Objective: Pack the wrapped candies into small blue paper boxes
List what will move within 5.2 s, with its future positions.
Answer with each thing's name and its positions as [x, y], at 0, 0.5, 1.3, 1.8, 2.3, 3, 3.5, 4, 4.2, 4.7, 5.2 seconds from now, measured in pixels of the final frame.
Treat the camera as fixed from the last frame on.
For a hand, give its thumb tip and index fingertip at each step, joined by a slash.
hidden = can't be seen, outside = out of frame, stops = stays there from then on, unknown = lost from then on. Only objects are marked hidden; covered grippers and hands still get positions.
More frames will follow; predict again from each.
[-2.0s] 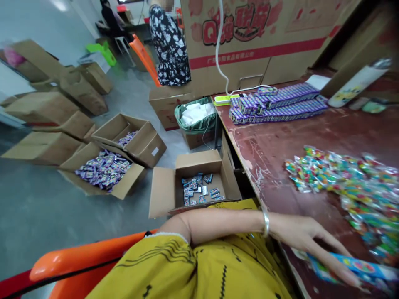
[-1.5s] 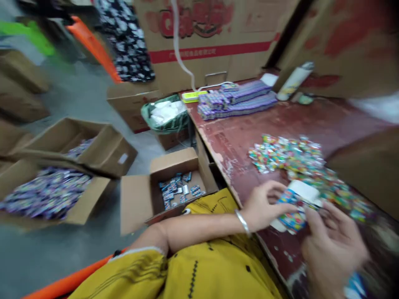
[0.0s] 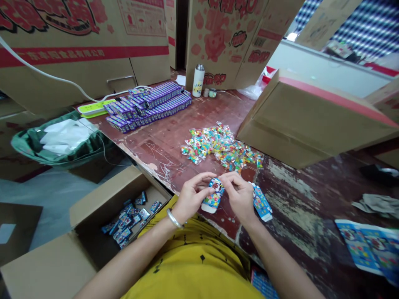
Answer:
small blue paper box: [213, 195] [166, 182] [194, 166] [219, 179] [217, 180] [215, 188] [213, 189] hidden hidden hidden hidden
small blue paper box: [261, 202] [261, 202] [261, 202] [261, 202] [261, 202] [261, 202] [261, 202] [258, 200] [258, 199] [227, 185] [216, 196]
clear packet of colorful candies: hidden [240, 170] [247, 169] [229, 163] hidden hidden hidden hidden hidden hidden hidden
left hand: [216, 191]/[217, 179] [174, 178]/[170, 171] [192, 175]/[190, 165] [218, 189]/[217, 180] [220, 189]/[215, 167] [216, 187]/[208, 174] [214, 188]/[216, 173] unknown
right hand: [222, 180]/[220, 188] [240, 169]/[244, 166] [244, 169]/[247, 165] [236, 163]/[235, 166] [226, 176]/[226, 167] [220, 177]/[223, 178] [219, 175]/[218, 181] [256, 198]/[263, 194] [255, 197]/[264, 196] [234, 185]/[227, 182] [222, 201]/[221, 189]

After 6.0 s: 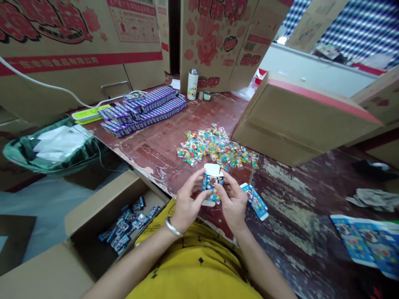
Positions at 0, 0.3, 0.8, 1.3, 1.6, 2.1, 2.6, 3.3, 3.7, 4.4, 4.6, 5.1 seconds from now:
small blue paper box: [212, 184] [212, 196] [207, 195] [208, 198] [211, 188] [204, 180] [210, 183] [211, 191] [211, 190] hidden hidden hidden
small blue paper box: [256, 202] [256, 202] [256, 202] [256, 202] [256, 202] [256, 202] [256, 202] [256, 202] [256, 202] [255, 200] [252, 200] [215, 192]
left hand: [211, 191]/[203, 171] [211, 197]/[213, 184] [208, 193]/[204, 180] [210, 194]/[212, 181] [205, 186]/[197, 182] [204, 188]/[206, 178] [210, 188]/[212, 178] [213, 190]/[204, 176] [210, 192]/[209, 172] unknown
right hand: [218, 186]/[220, 173] [219, 186]/[216, 187] [212, 181]/[216, 181] [216, 184]/[216, 188] [239, 164]/[240, 164] [240, 162]/[241, 162] [217, 174]/[215, 175] [215, 180]/[219, 178] [215, 176]/[218, 179] [252, 198]/[259, 194] [249, 192]/[257, 194] [224, 196]/[217, 181]

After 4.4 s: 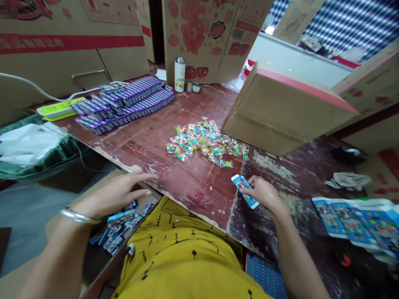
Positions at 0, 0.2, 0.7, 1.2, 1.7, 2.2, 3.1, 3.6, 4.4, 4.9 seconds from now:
small blue paper box: [246, 191] [243, 191] [205, 187] [200, 211] [206, 192] [204, 200] [215, 206] hidden hidden hidden
bundle of flat blue boxes: hidden hidden hidden hidden hidden hidden outside outside [395, 165] [284, 179]
right hand: [243, 189]/[250, 185] [240, 184]/[247, 185] [215, 190]/[208, 176] [216, 208]/[217, 208] [215, 187]/[217, 177] [215, 185]/[219, 183] [212, 194]/[211, 190] [395, 225]/outside [331, 199]/[371, 164] [287, 191]/[277, 188]

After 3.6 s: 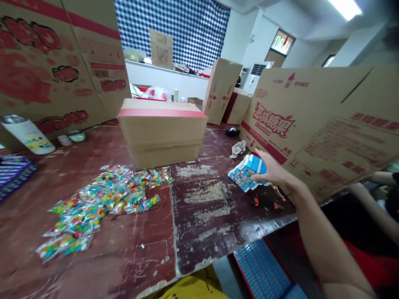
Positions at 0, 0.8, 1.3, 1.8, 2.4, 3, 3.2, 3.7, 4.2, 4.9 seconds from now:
bundle of flat blue boxes: [256, 165] [202, 171] [182, 200] [188, 194] [185, 199] [183, 200] [183, 200] [183, 201] [181, 195] [183, 195]
black and orange utility knife: [266, 204] [266, 204] [266, 204] [260, 207] [233, 224] [211, 225] [210, 226] [215, 222] [213, 216] [215, 216]
right hand: [250, 176]/[253, 153] [207, 197]/[212, 160] [201, 196]/[197, 196] [261, 199]/[264, 200] [230, 227]/[228, 211] [210, 228]/[206, 211] [210, 229]/[205, 212] [214, 221]/[210, 212] [213, 208]/[210, 214] [215, 209]/[213, 215]

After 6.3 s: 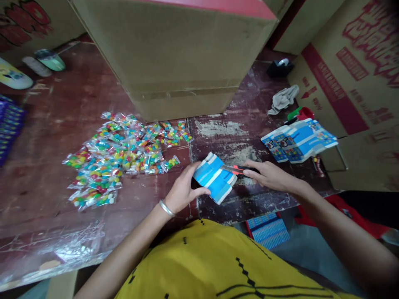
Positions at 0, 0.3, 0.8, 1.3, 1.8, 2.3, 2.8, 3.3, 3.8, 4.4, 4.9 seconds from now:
black and orange utility knife: [242, 171] [242, 174] [240, 170] [241, 174] [236, 177] [233, 174] [251, 172] [249, 171] [247, 170] [246, 171] [246, 167]
left hand: [211, 193]/[204, 163] [208, 193]/[204, 162] [207, 192]/[207, 161] [208, 193]/[208, 161] [209, 198]/[207, 159] [210, 199]/[211, 165] [214, 200]/[212, 166] [227, 186]/[210, 159] [225, 188]/[207, 151] [241, 211]/[244, 190] [229, 198]/[238, 191]
right hand: [245, 173]/[242, 174] [246, 175]/[243, 176] [243, 170]/[244, 173] [241, 173]/[244, 180] [236, 178]/[242, 182] [223, 177]/[239, 179] [253, 176]/[245, 172] [250, 176]/[244, 165] [246, 174]/[241, 163] [244, 173]/[239, 164] [245, 170]/[240, 160]

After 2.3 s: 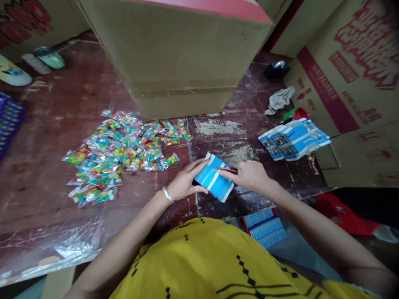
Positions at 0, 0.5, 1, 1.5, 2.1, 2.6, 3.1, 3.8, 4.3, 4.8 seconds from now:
bundle of flat blue boxes: [214, 177] [216, 176] [218, 177] [217, 178] [212, 174] [211, 171] [210, 169] [208, 168] [208, 166] [203, 163]
black and orange utility knife: [231, 170] [249, 169] [247, 168] [245, 167] [244, 167] [244, 164] [246, 161] [239, 160] [241, 159] [241, 145]
left hand: [209, 194]/[211, 161] [213, 195]/[211, 163] [225, 182]/[210, 156] [224, 184]/[206, 148] [239, 206]/[243, 186] [227, 193]/[236, 187] [230, 192]/[232, 186] [231, 186]/[231, 182] [228, 185]/[231, 177] [225, 184]/[229, 177]
right hand: [222, 173]/[237, 176] [251, 172]/[243, 168] [248, 172]/[242, 162] [244, 170]/[239, 160] [242, 170]/[238, 161] [243, 166]/[238, 157] [244, 164]/[239, 157] [238, 163]/[234, 154] [235, 160]/[232, 152] [241, 149]/[241, 145]

